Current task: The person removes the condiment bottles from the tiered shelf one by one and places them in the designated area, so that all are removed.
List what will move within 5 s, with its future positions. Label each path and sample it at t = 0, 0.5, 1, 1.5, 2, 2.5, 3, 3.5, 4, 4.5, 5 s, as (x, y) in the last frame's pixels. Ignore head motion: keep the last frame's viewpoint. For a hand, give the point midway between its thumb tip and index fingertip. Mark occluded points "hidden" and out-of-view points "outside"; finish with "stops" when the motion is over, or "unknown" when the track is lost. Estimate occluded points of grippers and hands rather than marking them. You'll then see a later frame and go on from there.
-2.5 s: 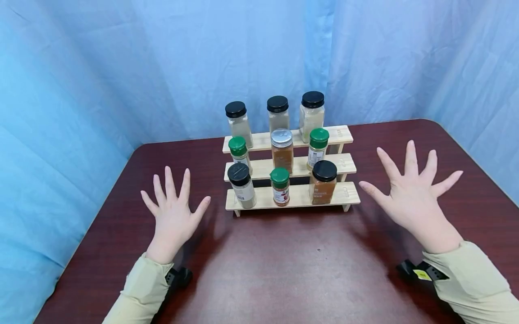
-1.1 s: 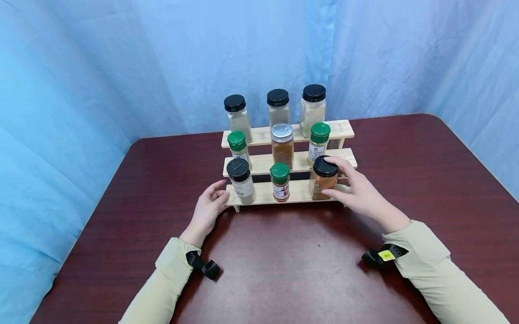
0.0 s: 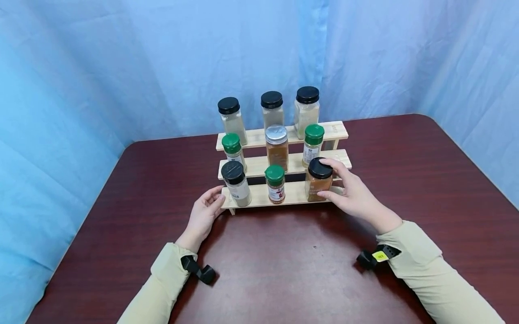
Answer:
square jar of brown spice with black lid: (319, 180) (326, 178) (347, 170) (368, 161) (372, 163) (374, 163) (366, 154) (363, 149) stops
right hand: (322, 176) (330, 174) (350, 167) (372, 157) (378, 158) (379, 158) (371, 149) (367, 144) (368, 142) (369, 140) (382, 136)

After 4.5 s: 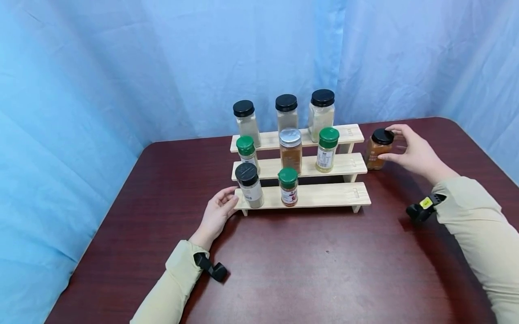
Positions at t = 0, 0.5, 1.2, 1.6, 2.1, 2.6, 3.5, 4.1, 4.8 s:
green-capped spice bottle with red and white label: (289, 187) (289, 187) (289, 187) (289, 187) (289, 187) (288, 186) (288, 187) (288, 188) (309, 192)
right hand: (386, 144) (400, 140) (374, 159) (337, 175) (307, 184) (291, 190) (290, 184) (292, 185) (312, 187)

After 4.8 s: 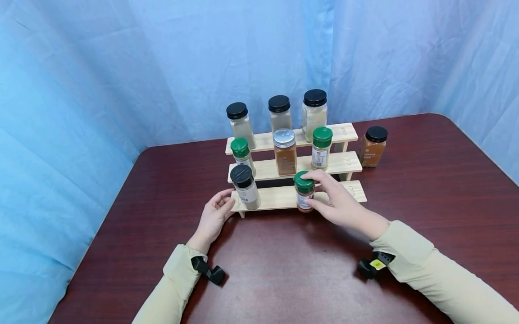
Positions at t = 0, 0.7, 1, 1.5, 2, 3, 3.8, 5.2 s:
green-capped spice bottle with red and white label: (305, 192) (345, 187) (367, 179) (396, 162) (406, 149) (400, 146) (397, 146) hidden
right hand: (307, 187) (349, 182) (373, 173) (402, 156) (410, 141) (406, 139) (403, 140) (368, 138)

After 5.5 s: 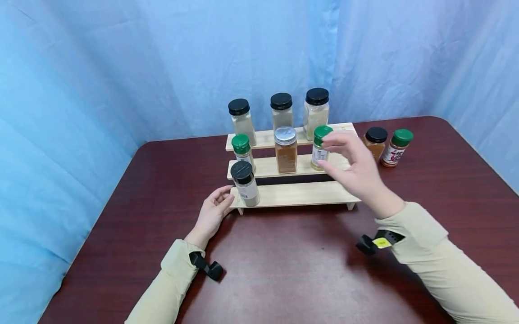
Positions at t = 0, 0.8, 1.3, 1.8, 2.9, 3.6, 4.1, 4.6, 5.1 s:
round black-capped shaker with white label: (246, 184) (246, 184) (246, 184) (246, 183) (251, 190) (284, 193) (317, 190) (356, 181) (393, 176)
right hand: (325, 152) (252, 179) (249, 182) (250, 181) (254, 188) (289, 194) (323, 189) (363, 179) (401, 173)

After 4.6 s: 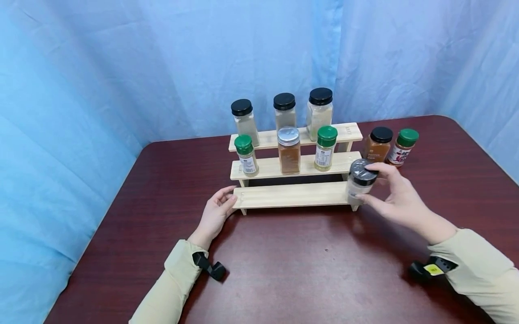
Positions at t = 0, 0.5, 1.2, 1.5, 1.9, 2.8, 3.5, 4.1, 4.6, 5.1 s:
round black-capped shaker with white label: (360, 182) (398, 177) (428, 163) (431, 157) (428, 153) (426, 145) stops
right hand: (367, 180) (406, 174) (436, 156) (439, 148) (435, 145) (435, 139) (437, 136) (449, 127) (422, 126) (368, 137)

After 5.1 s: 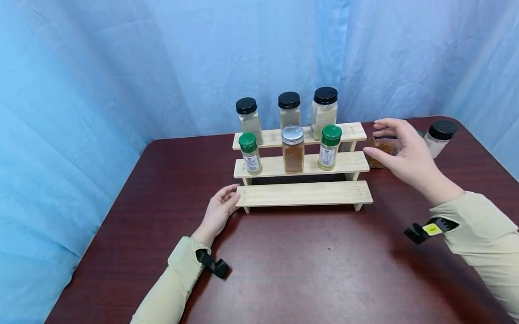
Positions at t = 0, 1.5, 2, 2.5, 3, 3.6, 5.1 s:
green-capped bottle of pale yellow spice: (329, 148) (328, 148) (328, 148) (328, 148) (333, 148) (354, 155) (390, 173)
right hand: (372, 136) (331, 148) (331, 146) (331, 146) (337, 145) (360, 152) (396, 170)

